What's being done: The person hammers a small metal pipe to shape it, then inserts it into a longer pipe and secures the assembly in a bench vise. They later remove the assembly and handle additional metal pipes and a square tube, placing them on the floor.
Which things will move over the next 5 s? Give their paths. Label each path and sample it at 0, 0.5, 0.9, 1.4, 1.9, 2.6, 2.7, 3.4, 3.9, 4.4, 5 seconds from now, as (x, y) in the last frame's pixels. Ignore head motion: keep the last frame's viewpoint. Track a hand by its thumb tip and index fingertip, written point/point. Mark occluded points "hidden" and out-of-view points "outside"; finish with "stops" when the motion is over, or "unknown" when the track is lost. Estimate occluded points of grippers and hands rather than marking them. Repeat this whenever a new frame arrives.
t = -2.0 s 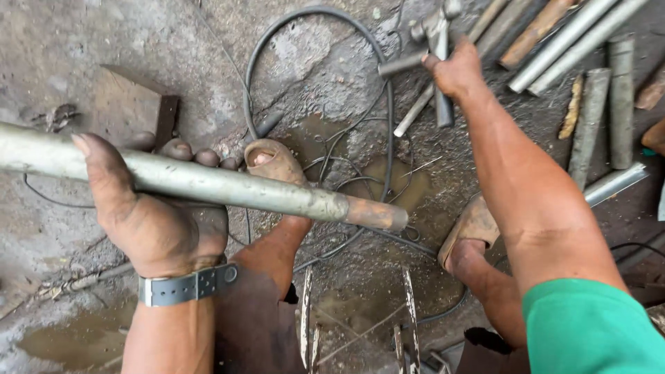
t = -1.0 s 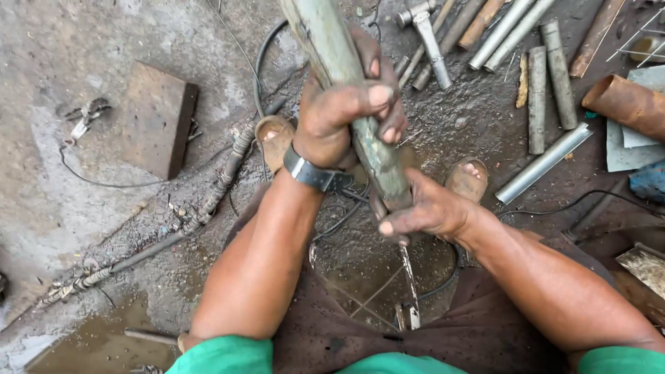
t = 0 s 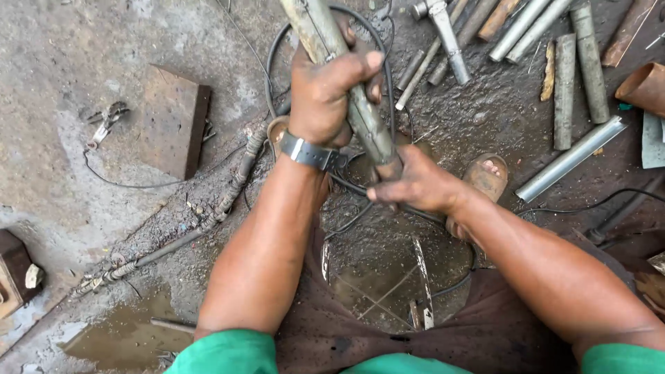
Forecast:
galvanized steel pipe: (332, 54) (330, 54) (343, 42) (328, 52) (335, 47) (356, 40) (325, 42) (357, 39) (315, 38) (329, 37) (410, 33)
rusty brown pipe: (390, 169) (390, 157) (389, 155) (382, 159) (387, 144) (401, 142) (392, 145) (412, 153) (410, 132) (404, 128) (458, 155)
left hand: (375, 55)/(351, 42) (362, 33)/(341, 37) (373, 36)/(349, 32) (358, 39)/(336, 28) (378, 56)/(354, 58) (399, 60)/(377, 58) (384, 49)/(359, 59) (410, 62)/(394, 58) (379, 49)/(372, 71) (387, 39)/(371, 56) (465, 66)/(438, 76)
right hand: (367, 189)/(385, 178) (366, 170)/(374, 150) (363, 182)/(370, 166) (366, 187)/(372, 174) (368, 157)/(378, 144) (375, 168)/(381, 145) (381, 158)/(387, 120) (386, 178)/(411, 158) (386, 141)/(406, 121) (391, 140)/(400, 116) (437, 170)/(448, 146)

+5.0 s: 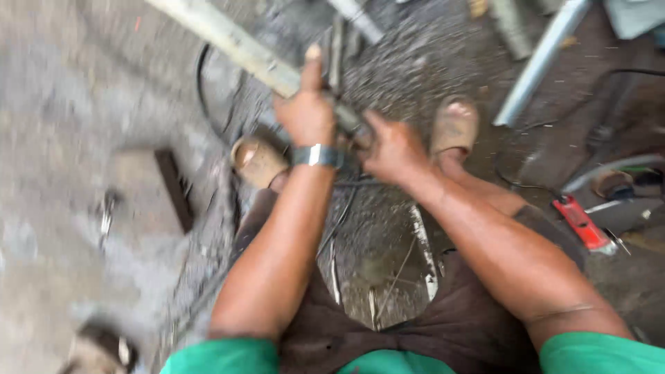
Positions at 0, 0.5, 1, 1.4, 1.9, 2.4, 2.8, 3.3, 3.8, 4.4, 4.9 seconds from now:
galvanized steel pipe: (249, 54) (413, 171) (544, 262) (528, 248) (484, 193) outside outside outside outside outside outside
rusty brown pipe: (364, 135) outside outside outside outside outside outside outside outside outside outside
bench vise handle: hidden hidden hidden hidden outside outside outside outside outside (654, 146) (659, 147)
left hand: (313, 60)/(306, 73) (478, 241)/(523, 236) (630, 351)/(632, 338) (613, 331)/(609, 324) (557, 251)/(591, 251) outside outside outside outside outside outside
right hand: (358, 154)/(359, 126) outside/(640, 365) outside outside outside outside outside outside (660, 160)/outside (647, 127)/(627, 115) (648, 126)/(624, 117)

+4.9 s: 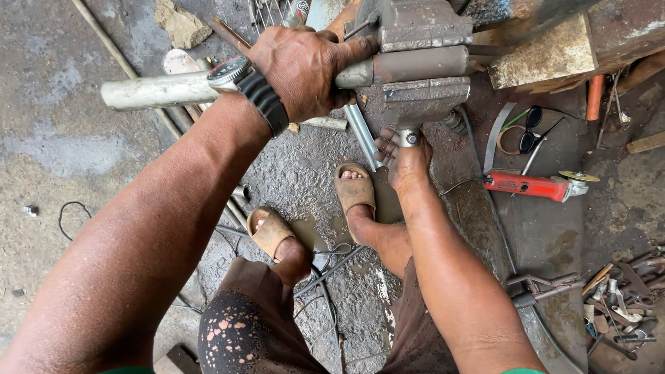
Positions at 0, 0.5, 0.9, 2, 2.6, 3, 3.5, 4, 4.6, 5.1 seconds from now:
galvanized steel pipe: (237, 85) (238, 84) (234, 87) (342, 61) (342, 61) (342, 61) (296, 69) (251, 77) (251, 84) (237, 87)
metal-handled ball-peen hammer: (215, 191) (215, 191) (215, 191) (215, 191) (216, 195) (259, 237) (526, 361) (549, 91) (542, 73) (530, 83)
bench vise handle: (408, 138) (366, 142) (366, 146) (395, 152) (394, 149) stops
left hand: (355, 95)/(374, 40) (360, 87)/(374, 43) (361, 95)/(370, 31) (386, 137)/(372, 110) (244, 191)/(245, 196) (287, 278)/(284, 265) (455, 364)/(465, 318) (275, 108)/(260, 79) (256, 86)/(258, 70) (245, 85)/(246, 73)
right hand: (405, 124)/(394, 127) (365, 172)/(347, 141) (385, 164)/(388, 187) (430, 154)/(424, 157) (325, 218)/(323, 215) (343, 225)/(345, 189) (560, 284)/(553, 269) outside (640, 17)/(620, 45) (650, 16)/(638, 27)

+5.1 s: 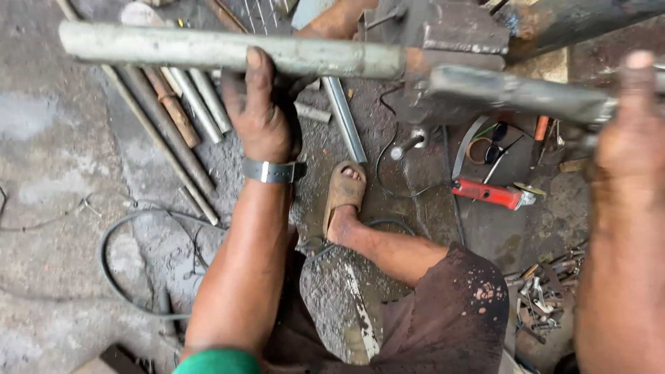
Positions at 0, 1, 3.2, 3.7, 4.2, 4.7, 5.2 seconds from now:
galvanized steel pipe: (234, 52) (179, 39) (101, 27) (55, 81) (13, 130) (158, 218) outside
metal-handled ball-peen hammer: (540, 97) (473, 91) (424, 48) (434, 85) (341, 166) (320, 160) hidden
left hand: (255, 50)/(251, 37) (176, 44)/(191, 31) (32, 5)/(73, 23) unknown
right hand: (649, 52)/(628, 60) (561, 35)/(570, 56) outside (550, 52)/(539, 70) (368, 153)/(368, 168) (349, 205)/(309, 189) outside

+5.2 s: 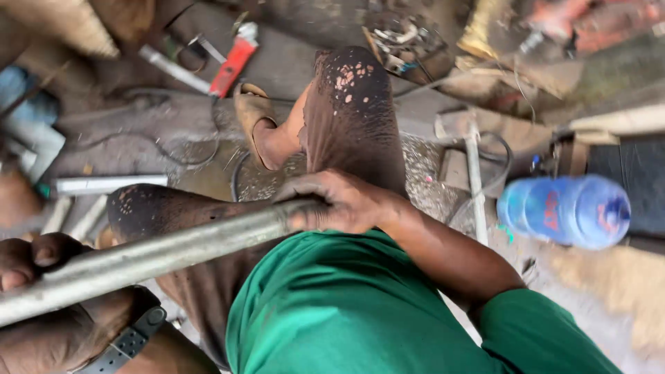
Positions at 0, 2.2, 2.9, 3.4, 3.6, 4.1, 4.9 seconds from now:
galvanized steel pipe: (140, 260) (616, 341) (594, 337) (583, 335) (579, 334) (539, 359) (586, 361)
long steel pipe with flat blade: (476, 182) (476, 182) (476, 182) (476, 182) (476, 182) (441, 201) (484, 201)
right hand: (291, 219)/(275, 207) (662, 354)/(647, 333) unknown

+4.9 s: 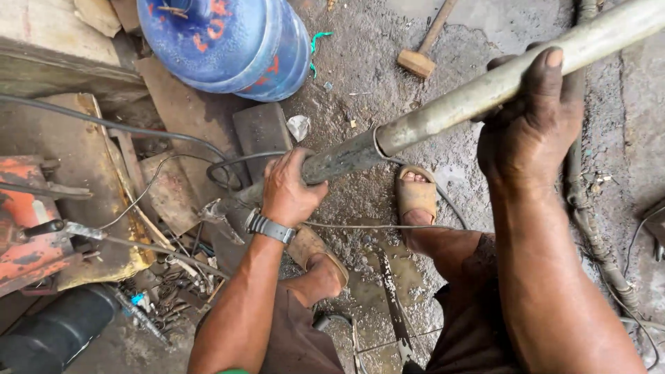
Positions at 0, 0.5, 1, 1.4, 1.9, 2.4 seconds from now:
galvanized steel pipe: (530, 71) (513, 90) (463, 112) (463, 114) (501, 93) (501, 78)
long steel pipe with flat blade: (291, 179) (292, 175) (303, 175) (303, 174) (307, 174) (311, 163)
left hand: (324, 186)/(314, 160) (325, 184)/(314, 160) (328, 185)/(315, 160) (329, 185)/(316, 160) (333, 184)/(320, 158) (338, 177)/(324, 151)
right hand: (552, 58)/(542, 54) (414, 132)/(437, 103) (381, 152)/(406, 117) (382, 148)/(397, 132) (445, 115)/(470, 104) (455, 85)/(475, 85)

